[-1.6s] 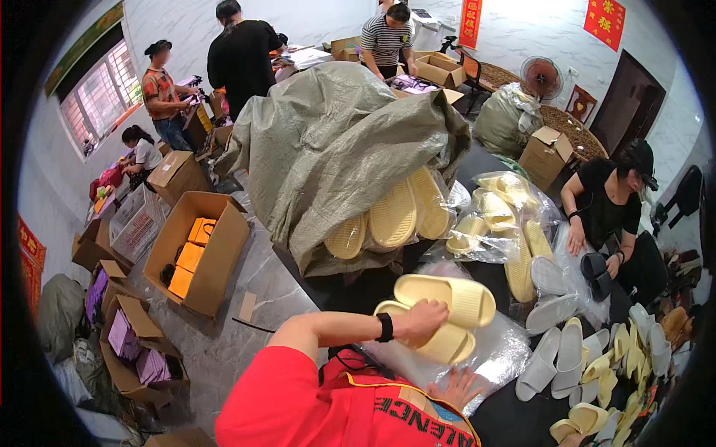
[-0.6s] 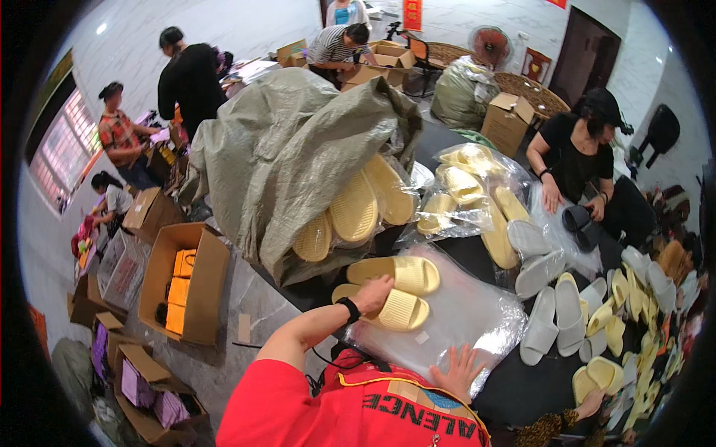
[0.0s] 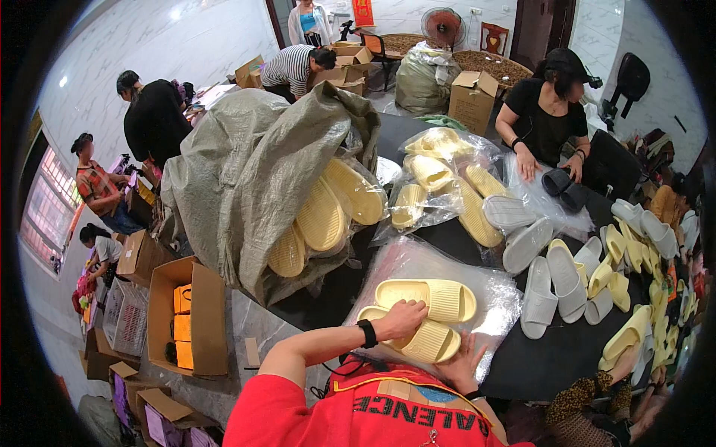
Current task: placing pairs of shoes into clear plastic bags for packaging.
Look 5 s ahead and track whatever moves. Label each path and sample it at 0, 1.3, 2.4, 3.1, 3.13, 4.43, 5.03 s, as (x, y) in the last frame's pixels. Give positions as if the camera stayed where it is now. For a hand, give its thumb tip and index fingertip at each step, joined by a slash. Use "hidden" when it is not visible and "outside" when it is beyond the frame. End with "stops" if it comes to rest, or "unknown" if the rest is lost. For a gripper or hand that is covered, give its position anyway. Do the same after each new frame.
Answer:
pair of yellow slippers: (418, 317) (379, 296) (380, 298) (416, 313) (418, 312) (449, 310) (556, 323)
left hand: (414, 323)/(419, 313) (383, 294)/(386, 286) (384, 297)/(386, 289) (424, 314)/(428, 305) (425, 314)/(428, 305) (415, 308)/(423, 301) (452, 323)/(465, 312)
right hand: (432, 362)/(452, 338) (435, 359)/(454, 335) (436, 360)/(455, 337) (438, 363)/(460, 344) (439, 364)/(460, 346) (470, 349)/(494, 328) (537, 351)/(551, 345)

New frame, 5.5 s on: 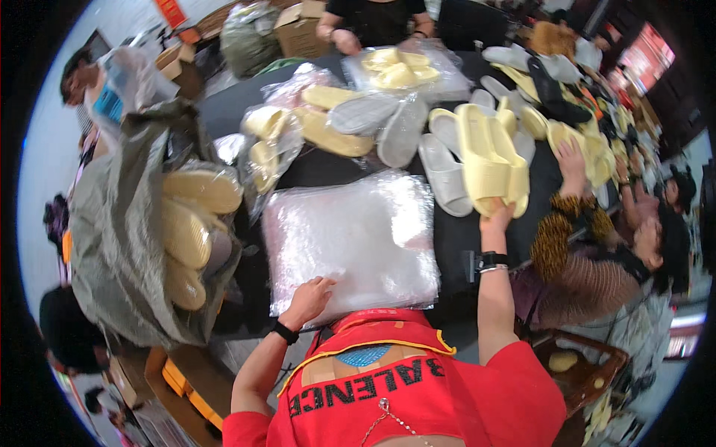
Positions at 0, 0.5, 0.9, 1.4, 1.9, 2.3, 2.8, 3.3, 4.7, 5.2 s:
pair of yellow slippers: (492, 160) (506, 168) stops
pair of yellow slippers: (185, 285) (185, 285) (185, 285) (186, 285) (175, 273) (162, 243) (336, 239) (338, 241) (331, 264) (336, 260)
clear plastic bag: (185, 287) (185, 287) (185, 287) (188, 288) (178, 275) (167, 238) (335, 230) (336, 233) (322, 253) (326, 254)
left hand: (330, 295)/(333, 284) (321, 282)/(321, 271) (225, 259)/(205, 245) (202, 272)/(192, 240) (185, 266)/(178, 242) (164, 266)/(153, 247) (329, 312)/(334, 302) (331, 257)/(320, 247) (252, 254)/(261, 253) (288, 275)/(285, 256)
right hand: (495, 195)/(508, 194) (499, 189)/(510, 202) (462, 202)/(471, 191) (418, 209)/(418, 194) (398, 232)/(395, 223) (378, 258)/(373, 246) (389, 245)/(393, 235) (396, 262)/(404, 238) (402, 250)/(407, 239) (398, 267)/(404, 245)

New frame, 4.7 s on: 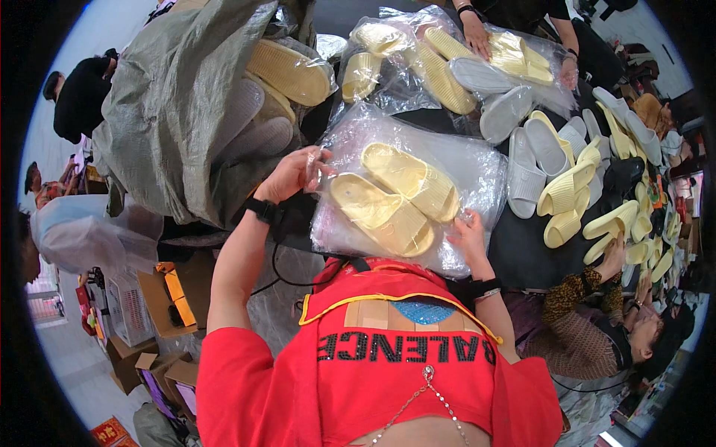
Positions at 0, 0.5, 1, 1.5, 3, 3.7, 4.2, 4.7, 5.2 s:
pair of yellow slippers: (396, 199) (396, 197) (402, 195) (399, 191) (392, 194) (435, 192) (422, 174) (349, 160) (373, 200)
clear plastic bag: (392, 184) (389, 187) (397, 189) (401, 190) (407, 196) stops
left hand: (319, 154)/(328, 157) (338, 191)/(343, 171) (380, 198)/(394, 181) (397, 192)/(397, 186) (388, 199)/(392, 192) (440, 196)/(442, 189) (420, 176)/(424, 169) (343, 162)/(344, 154) (368, 207)/(370, 197)
right hand: (456, 219)/(463, 211) (446, 232)/(459, 215) (455, 227)/(463, 209) (449, 244)/(457, 233) (470, 248)/(469, 243) (453, 259)/(454, 257) (428, 252)/(440, 235) (416, 255)/(433, 224) (435, 229)/(456, 203)

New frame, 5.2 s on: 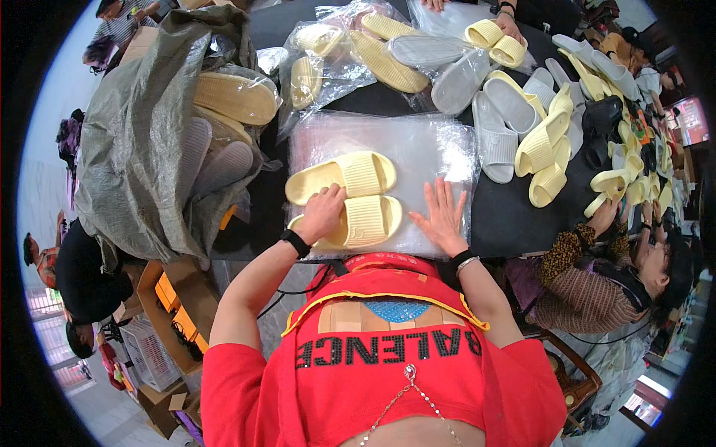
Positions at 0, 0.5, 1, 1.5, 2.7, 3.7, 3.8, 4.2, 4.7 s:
pair of yellow slippers: (345, 200) (348, 184) (455, 152) (567, 152) stops
pair of yellow slippers: (312, 61) (312, 61) (312, 61) (312, 61) (312, 61) (330, 61) (329, 61) (332, 59) (335, 29)
clear plastic bag: (323, 70) (323, 70) (323, 70) (323, 70) (338, 52) (398, 79) (398, 80) (405, 76) (417, 55)
left hand: (341, 209)/(341, 198) (339, 193)/(339, 186) (377, 193)/(383, 180) (346, 203)/(349, 196) (353, 94)/(348, 94) (328, 55)/(306, 56) (330, 55)/(307, 55) (329, 54)/(313, 52) (337, 29)/(324, 20)
right hand: (414, 215)/(430, 184) (413, 208)/(420, 179) (483, 188)/(488, 173) (454, 181)/(471, 156) (399, 231)/(406, 201) (407, 154)/(431, 136) (408, 152)/(429, 135) (428, 145)/(428, 141) (471, 145)/(463, 141)

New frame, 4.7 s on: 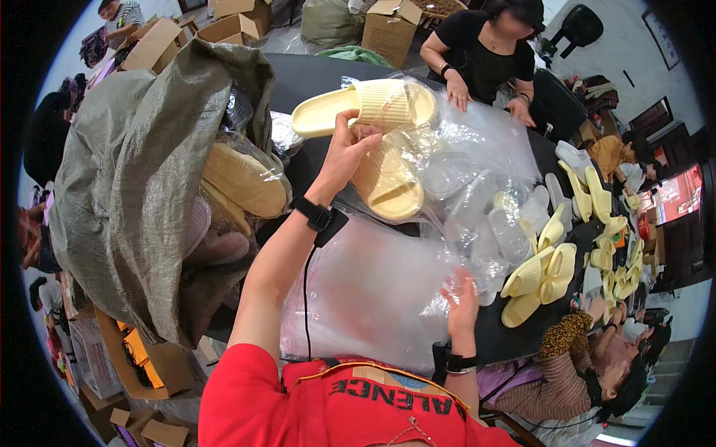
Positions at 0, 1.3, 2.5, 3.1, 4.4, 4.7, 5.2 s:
pair of yellow slippers: (376, 141) (365, 314) (366, 294) (332, 303) (356, 288) (360, 298) (298, 262)
clear plastic bag: (447, 190) (406, 292) (397, 288) (342, 292) (358, 300) (369, 301) (380, 293)
left hand: (376, 138)/(363, 118) (316, 320)/(327, 291) (355, 290)/(365, 282) (319, 303)/(323, 289) (344, 289)/(352, 283) (343, 296)/(355, 290) (278, 263)/(279, 246)
right hand: (470, 280)/(461, 270) (413, 343)/(413, 331) (449, 313)/(436, 309) (407, 330)/(399, 331) (428, 334)/(423, 339) (429, 309)/(423, 312) (449, 312)/(442, 315)

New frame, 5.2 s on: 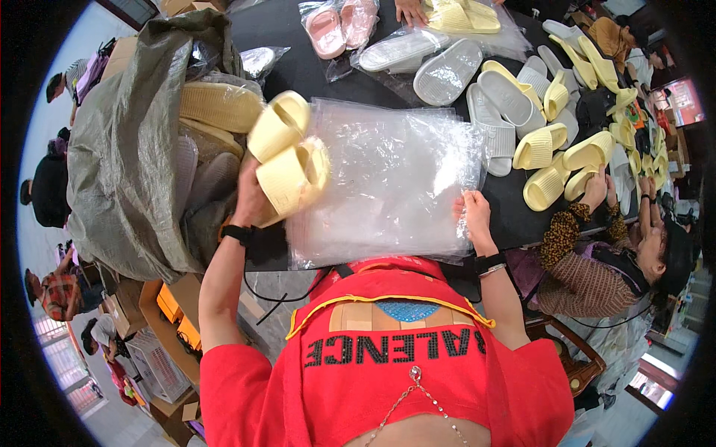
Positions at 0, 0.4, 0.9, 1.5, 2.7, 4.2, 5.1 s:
pair of yellow slippers: (286, 156) (246, 113) (352, 194) (401, 178) (376, 187) (423, 159) (346, 153)
clear plastic bag: (386, 181) (388, 183) (381, 184) (390, 187) (394, 187) (410, 181) (410, 181)
left hand: (272, 168)/(271, 152) (230, 128)/(227, 105) (341, 205)/(348, 193) (391, 190)/(398, 177) (370, 192)/(379, 176) (411, 166)/(414, 156) (337, 162)/(338, 148)
right hand: (464, 192)/(459, 196) (460, 194)/(460, 196) (436, 197)/(447, 188) (455, 194)/(469, 177) (454, 228)/(459, 216) (435, 210)/(458, 190) (397, 233)/(418, 195)

